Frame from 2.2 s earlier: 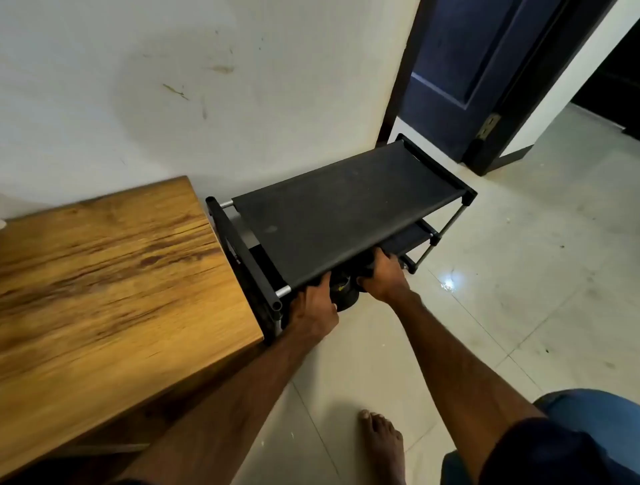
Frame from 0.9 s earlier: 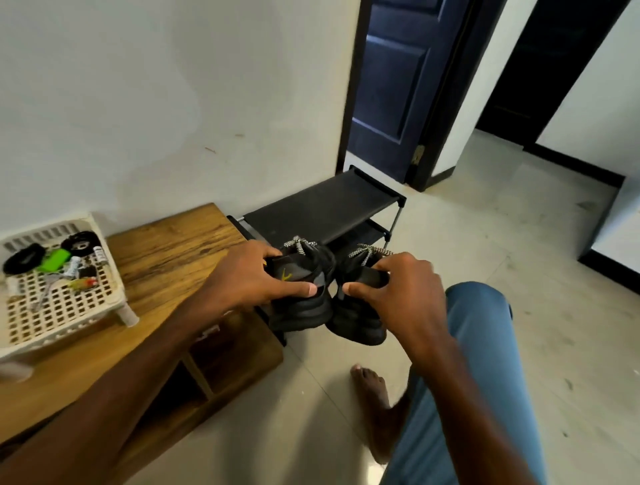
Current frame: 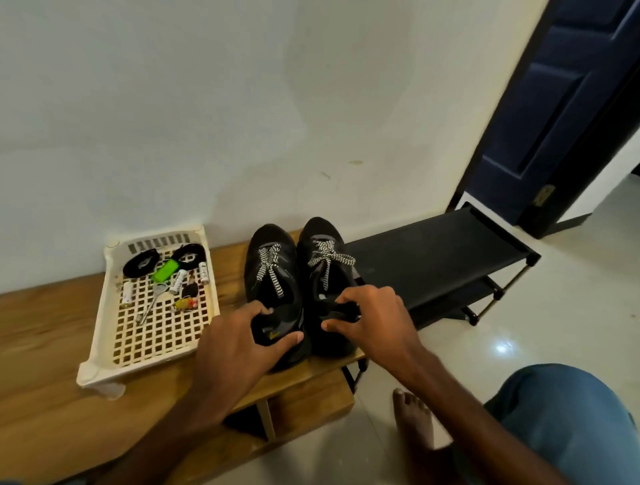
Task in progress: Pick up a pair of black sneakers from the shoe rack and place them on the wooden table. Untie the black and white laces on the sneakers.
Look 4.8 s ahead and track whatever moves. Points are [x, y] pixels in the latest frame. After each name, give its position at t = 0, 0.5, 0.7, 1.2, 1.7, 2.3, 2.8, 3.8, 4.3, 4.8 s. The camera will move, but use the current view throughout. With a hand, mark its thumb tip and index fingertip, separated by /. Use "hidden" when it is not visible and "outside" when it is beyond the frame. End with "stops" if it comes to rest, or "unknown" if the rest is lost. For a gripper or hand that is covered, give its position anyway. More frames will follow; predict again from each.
black sneaker (left shoe): [274, 290] [271, 281] [268, 282] [266, 304] stops
black sneaker (right shoe): [327, 282] [320, 273] [317, 275] [316, 293] stops
black and white shoelace: [328, 256] [328, 256] [328, 256] [328, 256] [312, 265] [312, 257] stops
left hand: [306, 334]/[274, 314] [301, 310]/[282, 305] [293, 306]/[277, 308] [245, 276]/[240, 301] [257, 295]/[247, 282] [246, 266]/[247, 271] [253, 261]/[249, 271] stops
right hand: [322, 323]/[331, 309] [307, 280]/[333, 298] [306, 283]/[326, 297] [314, 304]/[322, 307] [323, 285]/[329, 256] [325, 278]/[333, 251] [325, 278]/[330, 250] stops

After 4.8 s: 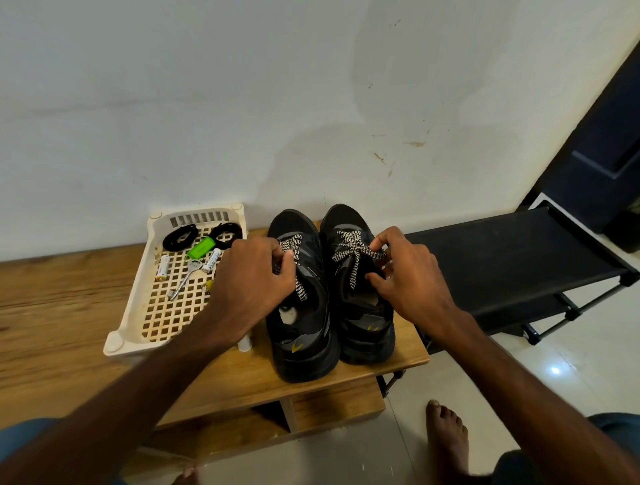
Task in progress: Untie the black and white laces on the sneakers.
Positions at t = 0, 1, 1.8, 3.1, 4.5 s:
left hand: [292, 247]/[287, 257] [291, 248]/[286, 257] [350, 250]/[354, 244] [308, 197]/[318, 201] [356, 240]/[361, 247]
right hand: [367, 276]/[373, 243] [367, 275]/[372, 244] [367, 275]/[371, 244] [371, 272]/[364, 251] [386, 238]/[378, 228]

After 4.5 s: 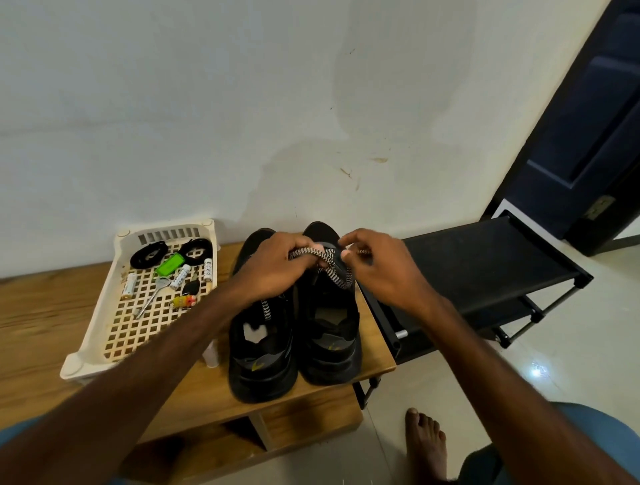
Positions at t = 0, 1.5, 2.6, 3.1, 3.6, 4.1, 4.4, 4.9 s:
black sneaker (right shoe): [328, 305] [328, 305] [329, 307] [339, 310] [331, 311] [333, 312] [333, 318] [329, 314]
left hand: [320, 252]/[325, 259] [306, 258]/[314, 257] [329, 266]/[333, 251] [315, 272]/[322, 247] [287, 225]/[284, 221] [272, 204]/[270, 208] [326, 273]/[322, 266] [308, 288]/[304, 288]
right hand: [349, 249]/[341, 240] [342, 267]/[338, 273] [339, 277]/[337, 266] [344, 288]/[342, 265] [338, 288]/[340, 274] [341, 290]/[343, 274] [329, 282]/[327, 260] [341, 270]/[342, 269]

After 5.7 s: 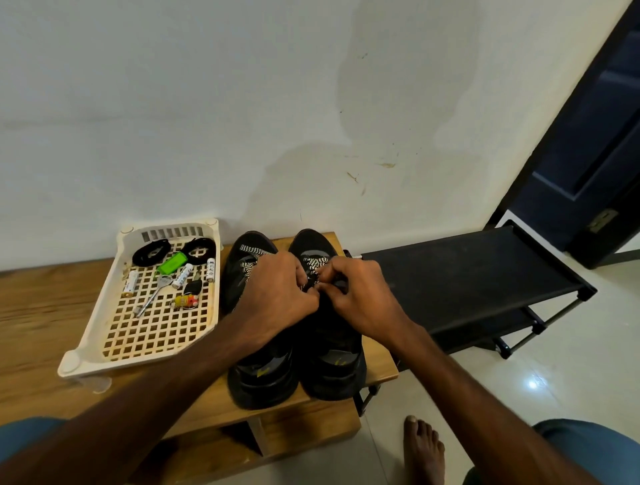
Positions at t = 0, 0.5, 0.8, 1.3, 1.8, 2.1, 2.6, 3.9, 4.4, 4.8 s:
black and white shoelace: [314, 267] [316, 268] [314, 266] [320, 266] [318, 268] [316, 270] [333, 274] [330, 275] [309, 270] [318, 267]
left hand: [315, 288]/[309, 286] [316, 287]/[308, 278] [313, 287]/[307, 281] [324, 282]/[314, 250] [312, 284]/[307, 262] [313, 284]/[310, 268] [329, 276]/[330, 264] [331, 287]/[334, 272] [264, 226]/[252, 225] [320, 285]/[315, 272]
right hand: [320, 284]/[320, 284] [319, 293]/[318, 265] [327, 272]/[324, 267] [324, 300]/[327, 265] [338, 282]/[329, 263] [327, 286]/[320, 262] [339, 287]/[341, 266] [329, 283]/[337, 269] [331, 284]/[338, 271] [322, 277]/[317, 266]

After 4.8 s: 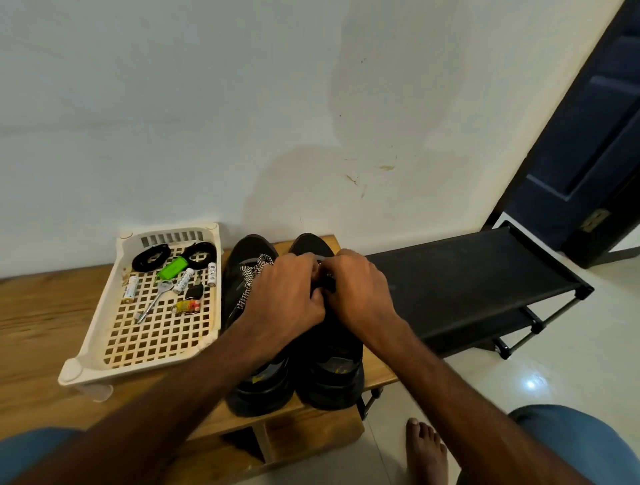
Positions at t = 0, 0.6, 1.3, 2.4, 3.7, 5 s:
left hand: [324, 287]/[318, 275] [306, 288]/[304, 285] [310, 283]/[310, 285] [304, 280]/[307, 287] [310, 287]/[305, 277] [319, 261]/[318, 260]
right hand: [325, 280]/[319, 269] [332, 276]/[320, 263] [351, 252]/[353, 245] [314, 284]/[311, 274] [338, 290]/[343, 268] [339, 291]/[351, 263]

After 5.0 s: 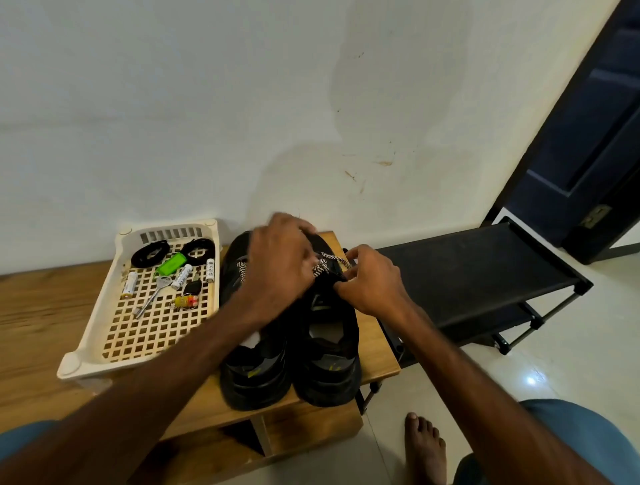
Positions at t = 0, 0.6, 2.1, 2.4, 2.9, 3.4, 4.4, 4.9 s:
black and white shoelace: [323, 264] [327, 264] [303, 266] [313, 268] [302, 266] [317, 269] [322, 266] [325, 263]
left hand: [316, 256]/[315, 254] [323, 264]/[324, 254] [296, 278]/[301, 281] [294, 280]/[296, 287] [302, 279]/[301, 283] [299, 280]/[299, 285] [312, 280]/[315, 259] [305, 254]/[310, 261]
right hand: [336, 286]/[348, 258] [334, 286]/[350, 258] [309, 280]/[305, 275] [337, 241]/[333, 241] [310, 273]/[304, 266] [341, 255]/[343, 248] [330, 286]/[334, 271] [338, 281]/[339, 266]

